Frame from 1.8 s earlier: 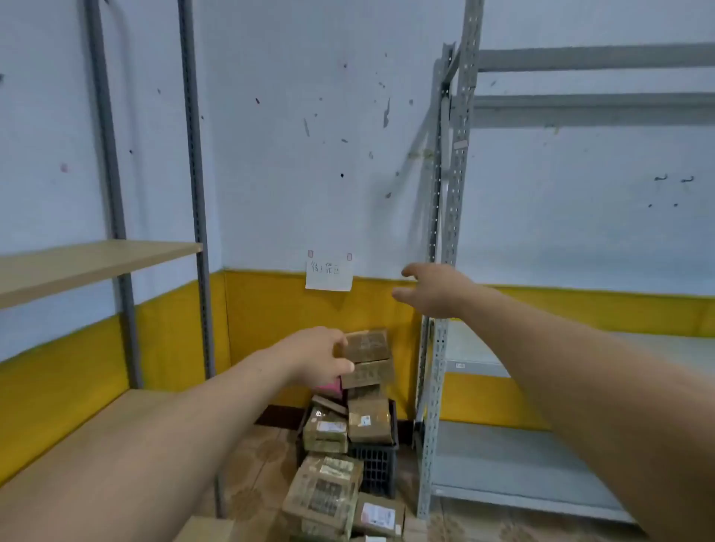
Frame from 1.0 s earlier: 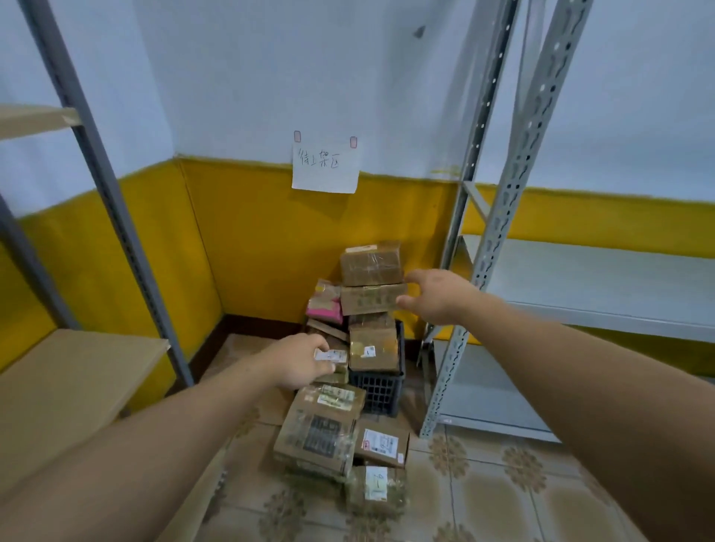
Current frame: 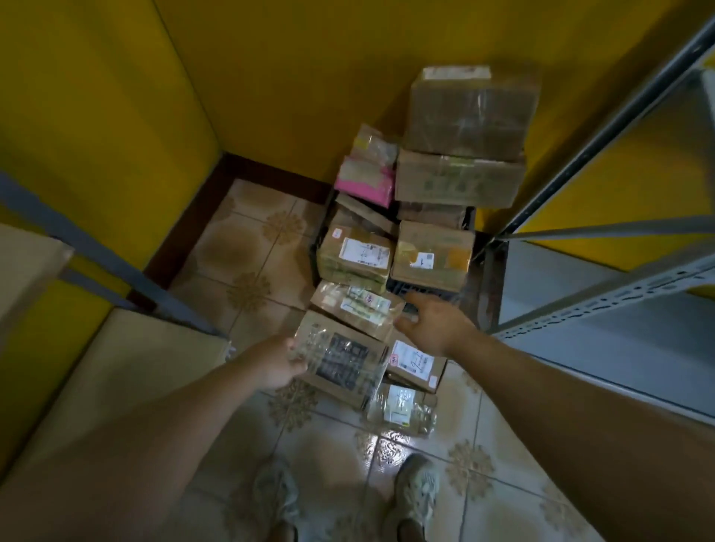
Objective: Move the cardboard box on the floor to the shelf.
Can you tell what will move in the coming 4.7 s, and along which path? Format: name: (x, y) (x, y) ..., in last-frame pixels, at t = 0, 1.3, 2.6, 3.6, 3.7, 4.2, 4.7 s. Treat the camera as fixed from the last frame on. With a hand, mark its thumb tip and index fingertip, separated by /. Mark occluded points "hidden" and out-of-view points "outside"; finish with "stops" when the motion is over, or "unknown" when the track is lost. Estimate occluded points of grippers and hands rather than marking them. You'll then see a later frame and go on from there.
large printed cardboard box: (341, 360) (353, 297) hidden hidden hidden hidden hidden
left hand: (310, 362)/(300, 349) (290, 314)/(242, 270) unknown
right hand: (393, 317)/(403, 293) (416, 265)/(458, 237) unknown

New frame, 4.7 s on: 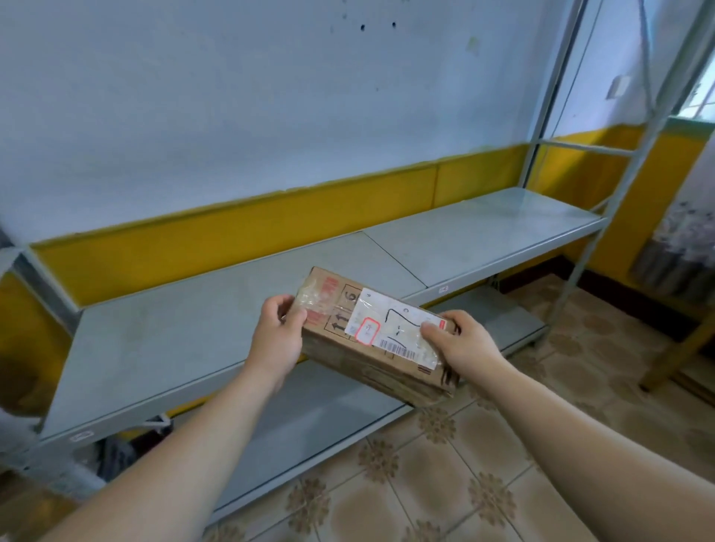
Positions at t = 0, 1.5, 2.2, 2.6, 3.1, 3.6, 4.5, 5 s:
large printed cardboard box: (374, 335) (517, 306) (455, 341) (438, 346) (435, 345) (425, 339) (409, 324) (414, 323)
left hand: (301, 303)/(295, 295) (473, 317)/(461, 307) (429, 345)/(410, 342) (414, 346)/(397, 343) (427, 348)/(411, 334) (413, 341)/(403, 327) (398, 325)/(390, 311) (403, 327)/(393, 311)
right hand: (423, 322)/(433, 317) (538, 303)/(535, 301) (463, 339)/(460, 335) (443, 331)/(443, 322) (437, 330)/(436, 319) (439, 362)/(436, 348) stops

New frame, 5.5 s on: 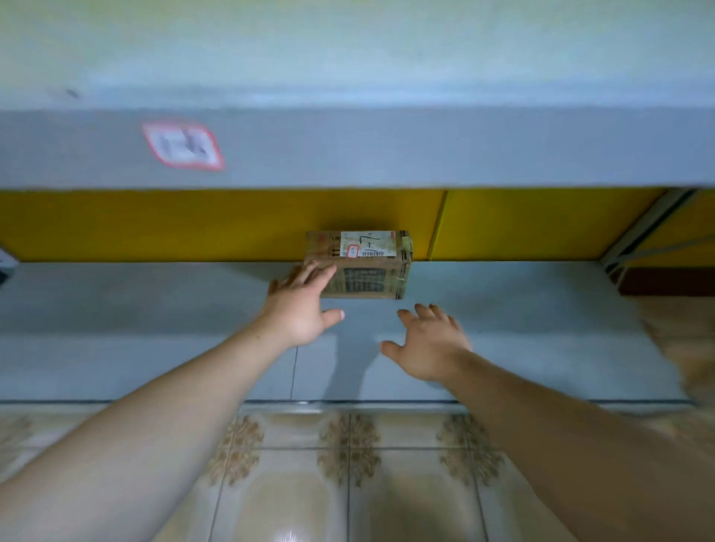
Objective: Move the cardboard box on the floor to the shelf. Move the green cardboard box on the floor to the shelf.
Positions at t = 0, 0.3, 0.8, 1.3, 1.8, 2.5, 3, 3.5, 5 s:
left hand: (343, 307)/(331, 257) (262, 395)/(249, 289) unknown
right hand: (381, 338)/(400, 305) (350, 445)/(395, 352) unknown

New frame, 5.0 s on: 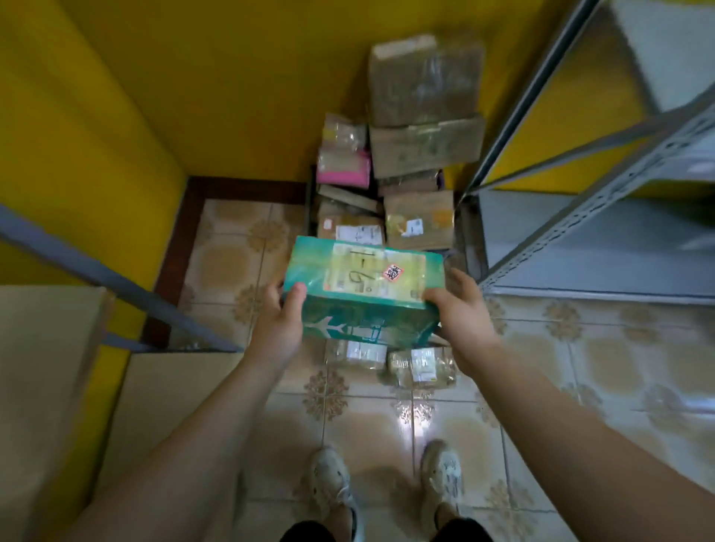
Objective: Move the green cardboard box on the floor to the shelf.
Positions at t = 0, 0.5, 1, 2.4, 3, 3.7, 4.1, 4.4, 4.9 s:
green cardboard box: (364, 288) outside hidden outside outside outside outside outside (713, 233)
left hand: (299, 282)/(298, 280) (641, 307)/(594, 144) unknown
right hand: (425, 295)/(444, 269) outside unknown

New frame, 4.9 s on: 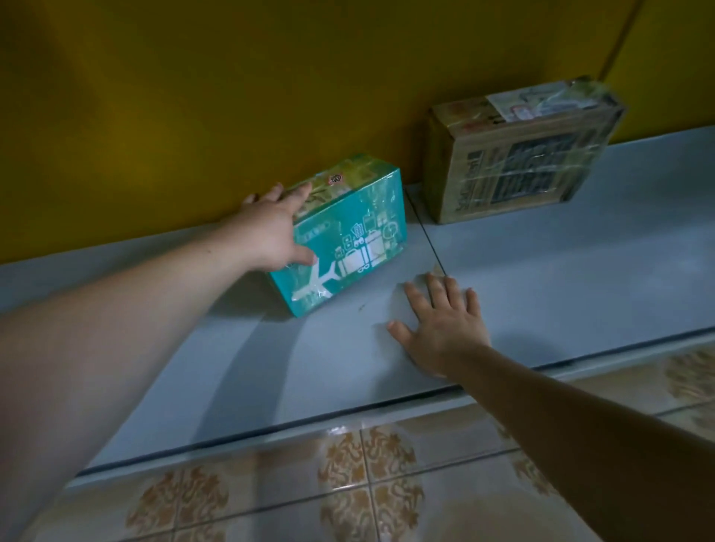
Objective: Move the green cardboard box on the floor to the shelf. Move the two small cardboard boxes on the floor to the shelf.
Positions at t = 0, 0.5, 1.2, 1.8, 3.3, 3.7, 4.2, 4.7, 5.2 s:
green cardboard box: (338, 232) (335, 204) (338, 185) (339, 182) (344, 175) stops
left hand: (315, 257)/(308, 178) (321, 218)/(313, 154) (324, 194)/(315, 145) (324, 191)/(318, 142) unknown

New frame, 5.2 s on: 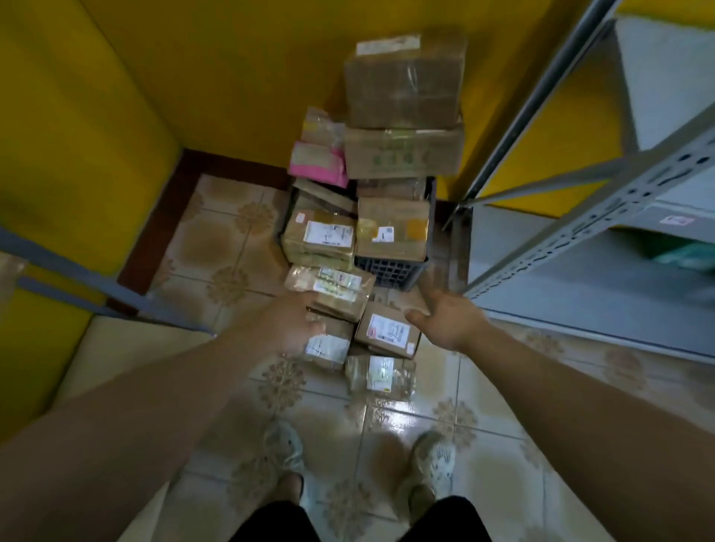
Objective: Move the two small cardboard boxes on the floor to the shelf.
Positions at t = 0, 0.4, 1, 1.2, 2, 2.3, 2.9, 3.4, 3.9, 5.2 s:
small tape-wrapped cardboard box: (380, 377) (380, 377) (376, 378) (376, 378) (372, 358) (366, 375) (326, 374) (328, 375) (325, 371) (353, 371)
tiny cardboard box with white label: hidden hidden hidden hidden (393, 378) (388, 376) (379, 371) (373, 382) (357, 378) (458, 376)
left hand: (325, 324)/(322, 301) (354, 358)/(347, 344) (362, 370)/(351, 362) (355, 375)/(345, 361) (349, 370)/(345, 362) (349, 382)/(348, 370) (328, 369)/(326, 366) (330, 380)/(324, 368) (323, 377)/(320, 359) (335, 375)/(308, 309)
right hand: (403, 308)/(422, 283) (392, 347)/(406, 341) (389, 373)/(402, 367) (392, 369)/(406, 366) (394, 346)/(403, 343) (382, 353)/(391, 344) (381, 380)/(392, 364) (369, 385)/(389, 380) (362, 371)/(369, 370) (454, 378)/(476, 336)

